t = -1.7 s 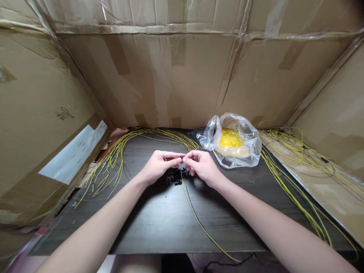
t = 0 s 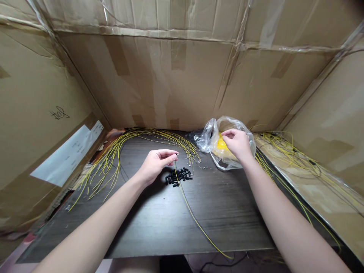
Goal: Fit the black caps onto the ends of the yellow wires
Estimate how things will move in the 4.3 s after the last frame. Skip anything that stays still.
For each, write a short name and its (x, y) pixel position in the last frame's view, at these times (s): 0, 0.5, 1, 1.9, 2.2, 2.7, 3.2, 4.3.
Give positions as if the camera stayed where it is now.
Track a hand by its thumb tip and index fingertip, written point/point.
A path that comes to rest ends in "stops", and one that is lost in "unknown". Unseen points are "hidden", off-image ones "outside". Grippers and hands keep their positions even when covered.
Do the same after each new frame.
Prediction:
small yellow cap: hidden hidden (223, 139) (185, 155) (184, 156) hidden hidden hidden
left hand: (179, 158)/(179, 154) (178, 158)/(178, 154) (176, 155)/(175, 152) (183, 158)/(181, 157) (184, 159)/(182, 158) (184, 160)/(183, 160) (184, 161)/(183, 162) (184, 161)/(184, 159)
right hand: (223, 138)/(220, 136) (219, 149)/(217, 148) (224, 139)/(222, 139) (187, 157)/(186, 156) (185, 158)/(184, 158) stops

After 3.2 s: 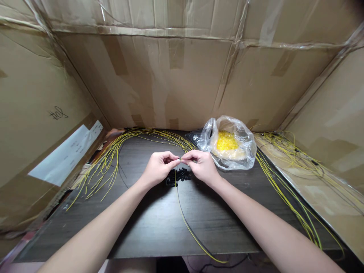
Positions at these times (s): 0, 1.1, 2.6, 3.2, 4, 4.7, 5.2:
yellow wire: (183, 217) (183, 217) (185, 215) (186, 216) (187, 214) (225, 208) (294, 184)
small black cap: (180, 158) (180, 157) (179, 156) (179, 155) (179, 154) (209, 134) (255, 109)
small yellow cap: hidden hidden hidden hidden (180, 155) (210, 133) (257, 108)
left hand: (182, 161)/(181, 162) (182, 161)/(182, 159) (182, 160)/(181, 159) (182, 160)/(180, 159) (182, 158)/(179, 158) (175, 150)/(178, 151) (172, 149)/(174, 152)
right hand: (182, 160)/(181, 161) (183, 161)/(182, 159) (181, 158)/(182, 159) (182, 157)/(183, 158) (181, 157)/(182, 158) (207, 144)/(209, 146) (256, 115)/(258, 117)

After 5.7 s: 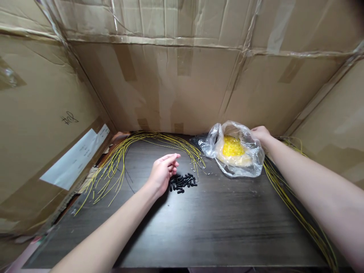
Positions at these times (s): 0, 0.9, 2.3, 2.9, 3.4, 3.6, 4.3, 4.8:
left hand: (179, 155)/(180, 156) (177, 154)/(177, 157) (177, 156)/(177, 160) (178, 157)/(178, 161) (179, 158)/(178, 162) (180, 159)/(180, 163) (177, 161)/(180, 158) (190, 146)/(190, 138)
right hand: (248, 128)/(250, 134) (267, 113)/(265, 109) (200, 156)/(198, 154) (193, 167)/(193, 168) (197, 166)/(195, 165) (199, 166)/(194, 162) (200, 165)/(194, 160) (196, 164)/(192, 159)

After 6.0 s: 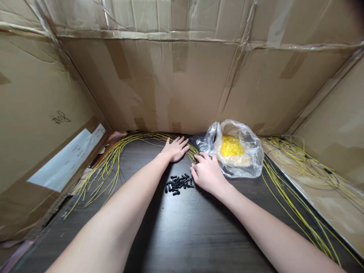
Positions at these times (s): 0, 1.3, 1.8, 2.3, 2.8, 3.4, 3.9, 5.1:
right hand: (191, 167)/(193, 168) (194, 165)/(195, 168) (197, 160)/(197, 163) (198, 158)/(198, 161) (197, 158)/(197, 158) (200, 169)/(199, 165) (198, 167)/(197, 167) (197, 171)/(193, 169)

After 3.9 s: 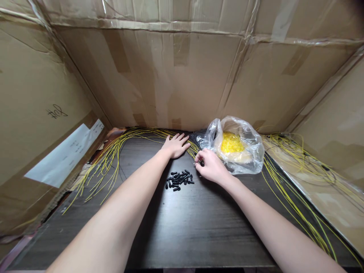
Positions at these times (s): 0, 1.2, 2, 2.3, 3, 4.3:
right hand: (198, 164)/(197, 163) (197, 168)/(193, 166) (197, 168)/(192, 167) (198, 166)/(197, 167) (205, 157)/(202, 157) (195, 164)/(197, 166)

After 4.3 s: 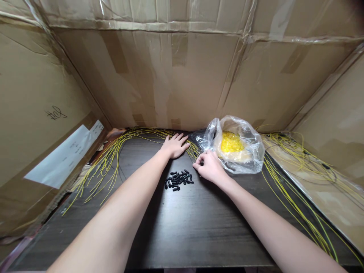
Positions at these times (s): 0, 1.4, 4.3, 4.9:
yellow wire: hidden (133, 142) (223, 200) (228, 193)
right hand: (195, 164)/(197, 166) (202, 172)/(206, 173) (313, 122)/(288, 125) (232, 141)/(234, 142)

